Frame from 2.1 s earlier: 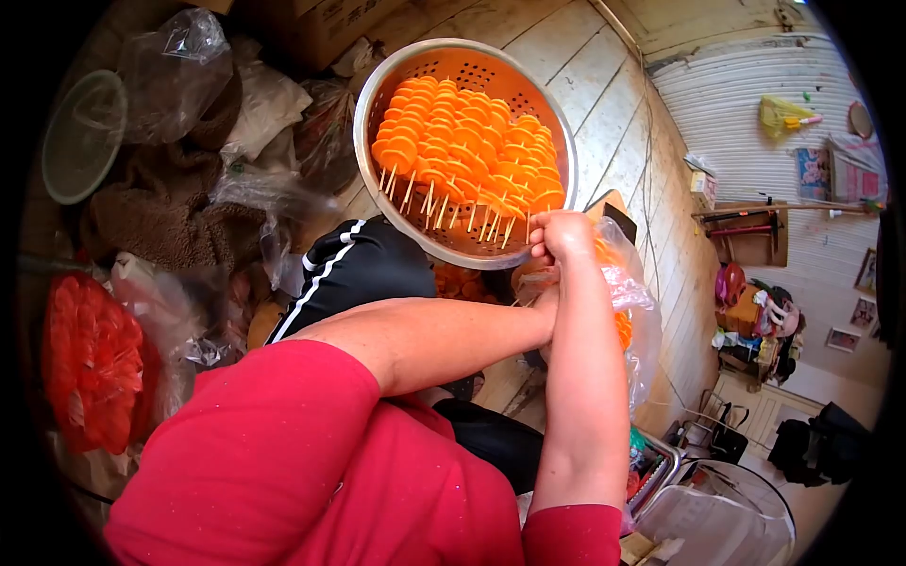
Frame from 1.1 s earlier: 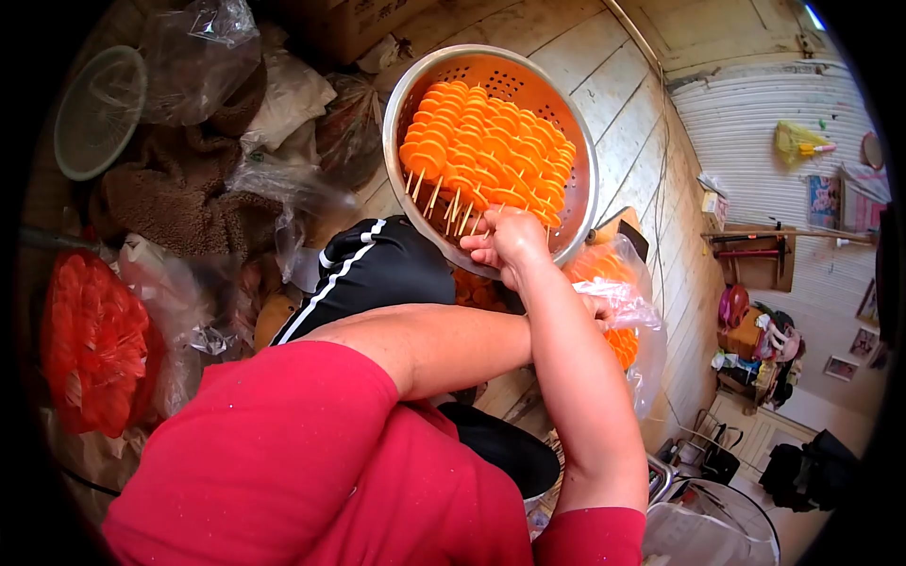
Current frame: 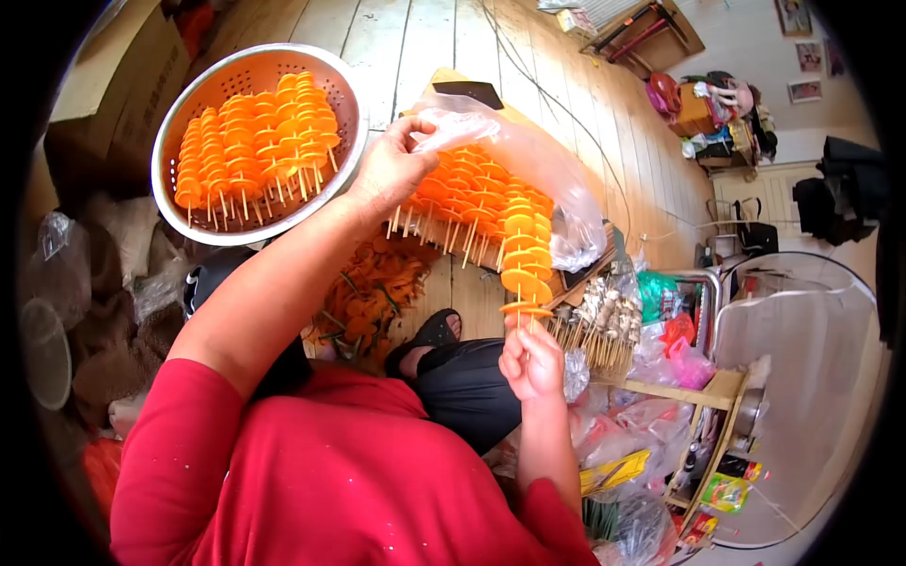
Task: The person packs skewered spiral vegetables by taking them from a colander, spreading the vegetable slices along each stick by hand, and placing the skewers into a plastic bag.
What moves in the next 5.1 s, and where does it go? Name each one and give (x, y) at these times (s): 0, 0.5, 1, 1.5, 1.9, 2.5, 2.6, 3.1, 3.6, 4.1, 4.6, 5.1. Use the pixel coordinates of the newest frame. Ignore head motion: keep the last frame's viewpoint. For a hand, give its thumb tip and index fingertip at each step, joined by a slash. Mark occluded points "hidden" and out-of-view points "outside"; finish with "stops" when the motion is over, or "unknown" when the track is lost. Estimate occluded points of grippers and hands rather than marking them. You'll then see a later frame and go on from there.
clear plastic bag: (517, 167) (551, 176) (562, 183) (549, 171) (535, 158) (540, 174) (543, 176) (530, 162) (522, 162) (516, 162) (435, 151) (423, 150)
pair of orange spiral skewers: (527, 252) (535, 215) (528, 222) (529, 206) (523, 205) (521, 219) (522, 221) (520, 212) (513, 210) (513, 210) (512, 226) hidden
left hand: (433, 159)/(431, 136) (496, 139)/(495, 135) (529, 162)/(518, 124) (518, 120)/(509, 116) (522, 132)/(513, 130) (526, 136)/(517, 136) (525, 142)/(516, 139) (531, 137)/(524, 138) (533, 131)/(525, 131) (530, 129)/(522, 130) (522, 131)/(519, 133) (516, 136)/(518, 133)
right hand: (525, 328)/(511, 320) (516, 256)/(506, 251) (500, 247)/(491, 241) (514, 234)/(503, 230) (508, 242)/(497, 239) (505, 250)/(494, 248) (503, 248)/(492, 246) (513, 239)/(495, 248) (492, 237)/(478, 241) (490, 233)/(481, 236) (486, 262)/(489, 260) (304, 200)/(321, 180)

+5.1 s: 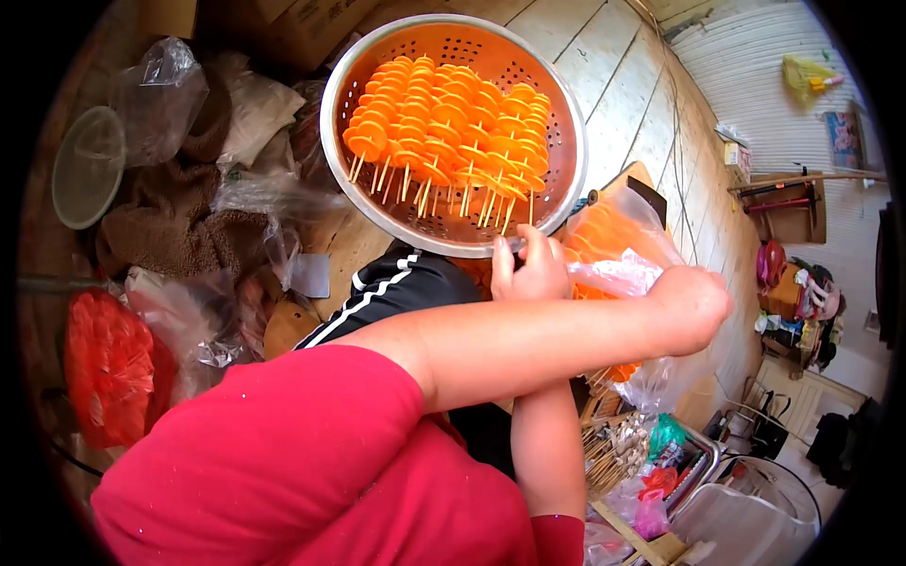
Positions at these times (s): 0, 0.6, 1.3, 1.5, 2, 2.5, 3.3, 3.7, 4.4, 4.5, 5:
clear plastic bag: (626, 272) (629, 267) (677, 334) (691, 340) (706, 344) (703, 338) (697, 333) (652, 328) (632, 263) stops
pair of orange spiral skewers: (521, 141) (519, 141) (551, 259) (559, 381) (654, 369) (648, 358) (638, 363) (636, 363) hidden hidden hidden
left hand: (704, 322)/(705, 318) (701, 323)/(704, 319) (722, 310)/(719, 303) (725, 317)/(720, 305) (734, 316)/(727, 304) (732, 314)/(724, 305) (734, 313)/(726, 300) (732, 314)/(729, 305) (715, 324)/(718, 322) stops
right hand: (500, 246)/(524, 234) (502, 204)/(521, 216) (537, 379)/(524, 374) (538, 452)/(525, 449) (619, 410)/(617, 403) (617, 392)/(610, 386) (623, 394)/(607, 393) (615, 401)/(613, 406) (510, 208)/(544, 203) (509, 205)/(541, 204) (525, 185)/(522, 193)

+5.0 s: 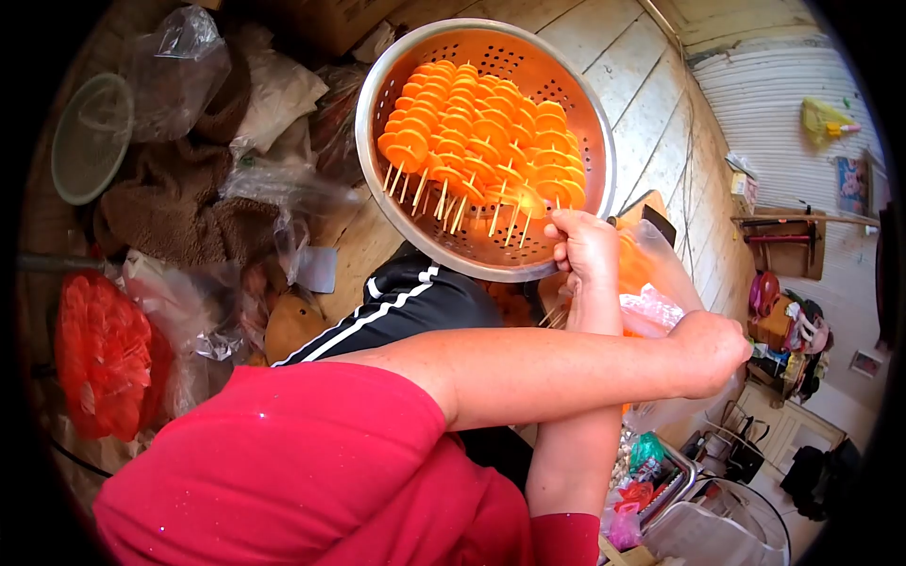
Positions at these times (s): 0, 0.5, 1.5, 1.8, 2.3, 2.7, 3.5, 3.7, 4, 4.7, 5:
clear plastic bag: (654, 300) (670, 308) (704, 393) (699, 396) (698, 395) (698, 391) (696, 391) (694, 390) (682, 390) (638, 315) (636, 313)
pair of orange spiral skewers: (556, 158) (590, 242) (661, 396) (651, 401) (639, 390) (638, 388) (635, 389) (639, 388) (635, 390) hidden hidden
left hand: (714, 367)/(720, 364) (726, 360)/(725, 357) (740, 383)/(736, 367) (733, 391)/(729, 375) (740, 385)/(733, 377) (742, 381)/(735, 369) (737, 383)/(732, 368) (736, 381)/(731, 366) (733, 378)/(732, 364) (710, 394)/(714, 388) (710, 402)/(714, 394)
right hand: (557, 214)/(553, 222) (584, 319)/(573, 305) (637, 430)/(636, 421) (630, 427)/(626, 420) (618, 417)/(612, 415) (619, 412)/(615, 417) (601, 408)/(595, 413) (612, 407)/(606, 404) (608, 402)/(602, 399) (528, 320)/(540, 301) (458, 218)/(478, 234)

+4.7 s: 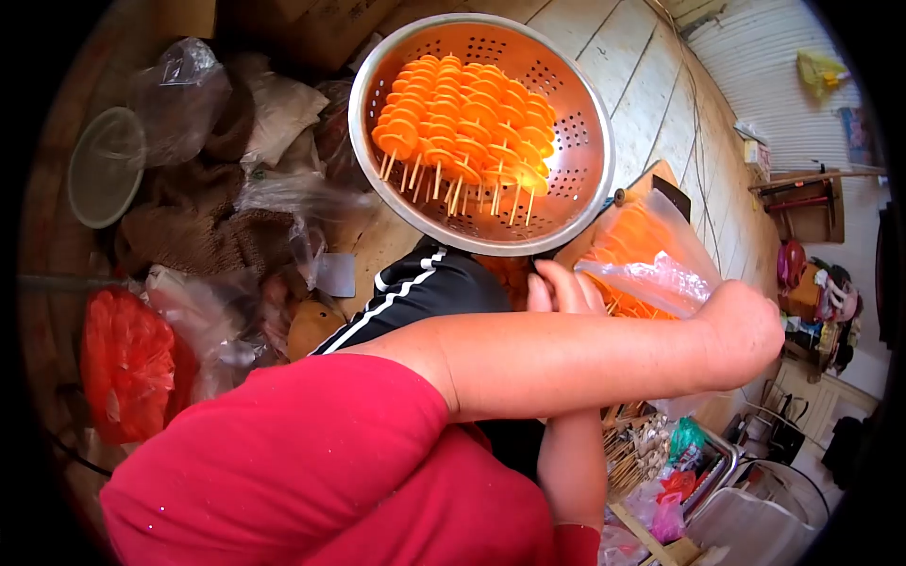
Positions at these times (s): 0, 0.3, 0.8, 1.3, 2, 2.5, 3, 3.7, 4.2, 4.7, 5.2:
clear plastic bag: (651, 276) (649, 273) (648, 267) (695, 286) (719, 354) (718, 358) (708, 357) (650, 268) (645, 260) (651, 262) (703, 352)
pair of orange spiral skewers: (478, 127) (473, 122) (471, 110) (585, 234) (674, 378) (668, 362) (666, 362) hidden hidden hidden hidden
pair of orange spiral skewers: hidden hidden hidden hidden hidden hidden hidden (465, 120) (466, 117) (503, 114) (616, 279)
left hand: (739, 352)/(742, 345) (739, 360)/(743, 351) (737, 355)/(739, 347) (751, 333)/(743, 323) (768, 329)/(763, 312) (766, 330)/(763, 312) (763, 333)/(759, 320) (743, 338)/(744, 330) (741, 337)/(747, 328) (739, 335)/(746, 328) (766, 325)/(765, 309)
right hand: (533, 288)/(545, 268) (450, 192)/(475, 210) (450, 162)/(444, 171) (572, 340)/(559, 332) (642, 412)/(636, 402) (643, 382)/(635, 375) (644, 379)/(631, 381) (542, 293)/(552, 281) (454, 196)/(498, 206) (503, 167)/(492, 168) (577, 391)/(563, 383)

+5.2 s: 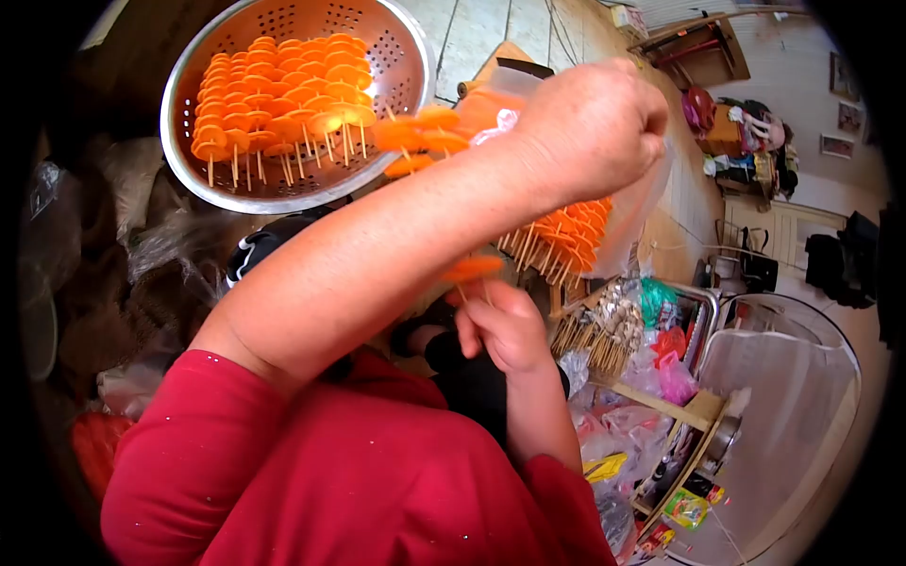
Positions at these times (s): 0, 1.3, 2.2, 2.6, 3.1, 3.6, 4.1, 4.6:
clear plastic bag: (587, 201) (637, 187) (613, 189) (496, 140) (495, 132) (494, 130) (530, 123) (639, 192)
pair of orange spiral skewers: (436, 163) (558, 192) hidden hidden hidden hidden hidden hidden
pair of orange spiral skewers: hidden hidden hidden (325, 77) (322, 74) (326, 68) (395, 134) (589, 255)
left hand: (657, 143)/(648, 128) (676, 153)/(668, 141) (667, 148)/(665, 141) (667, 155)/(663, 154) (653, 170)/(661, 165) (651, 171)/(658, 169) (665, 147)/(666, 140) (674, 153)/(670, 141)
right hand: (471, 299)/(454, 296) (521, 224)/(508, 215) (484, 216)/(468, 210) (387, 236)/(393, 229) (336, 143)/(357, 137) (348, 119)/(360, 121) (441, 260)/(432, 254) (559, 319)/(544, 310)

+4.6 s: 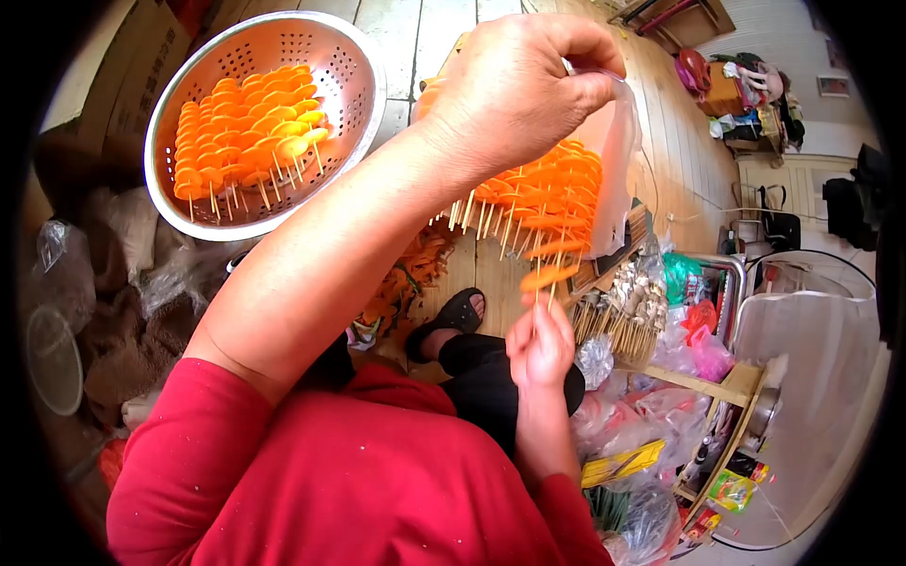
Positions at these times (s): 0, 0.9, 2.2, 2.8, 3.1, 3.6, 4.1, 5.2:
clear plastic bag: (583, 141) (578, 144) (416, 123) (418, 127) (413, 124) (416, 122) (415, 116) (575, 146)
pair of orange spiral skewers: (561, 229) (531, 184) hidden hidden hidden hidden hidden hidden
pair of orange spiral skewers: hidden hidden (186, 155) (186, 155) (186, 155) (182, 148) (193, 120) (520, 186)
left hand: (613, 85)/(606, 75) (612, 86)/(607, 77) (595, 84)/(593, 85) (584, 121)/(589, 109) (577, 119)/(587, 105) (585, 112)/(594, 106) (584, 93)/(584, 90) (611, 81)/(607, 71)
right hand: (545, 305)/(528, 297) (515, 228)/(502, 232) (367, 249)/(374, 225) (186, 208)/(228, 201) (193, 210)/(221, 222) (193, 183)/(192, 193) (220, 194)/(220, 206) (520, 223)/(508, 222)

